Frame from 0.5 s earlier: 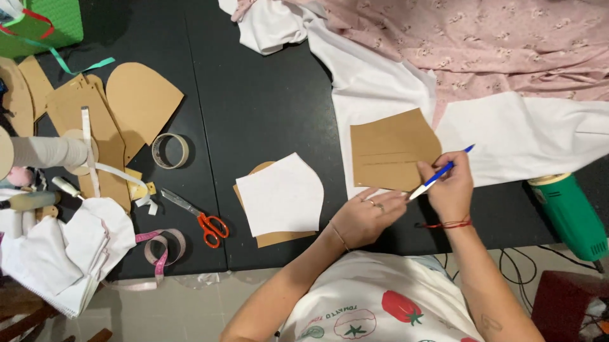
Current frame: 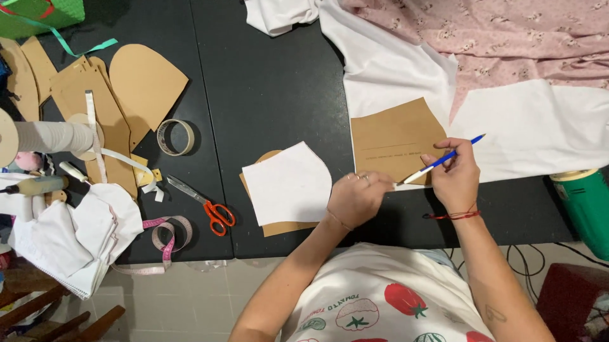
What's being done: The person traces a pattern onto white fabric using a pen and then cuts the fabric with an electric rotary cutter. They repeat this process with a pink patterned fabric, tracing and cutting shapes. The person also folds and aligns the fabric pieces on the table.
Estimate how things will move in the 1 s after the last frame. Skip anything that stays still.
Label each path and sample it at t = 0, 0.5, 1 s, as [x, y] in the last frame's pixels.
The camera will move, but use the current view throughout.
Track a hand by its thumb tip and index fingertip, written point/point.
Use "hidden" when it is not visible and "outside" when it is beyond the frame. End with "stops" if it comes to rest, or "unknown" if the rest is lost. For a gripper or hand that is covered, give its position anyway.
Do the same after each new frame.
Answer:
blue and white pen: [441, 161] [462, 157] [497, 142]
left hand: [383, 184]/[387, 188] [400, 168]/[407, 145] [421, 176]/[424, 121]
right hand: [427, 155]/[441, 147] [442, 156]/[461, 153] [483, 117]/[476, 111]

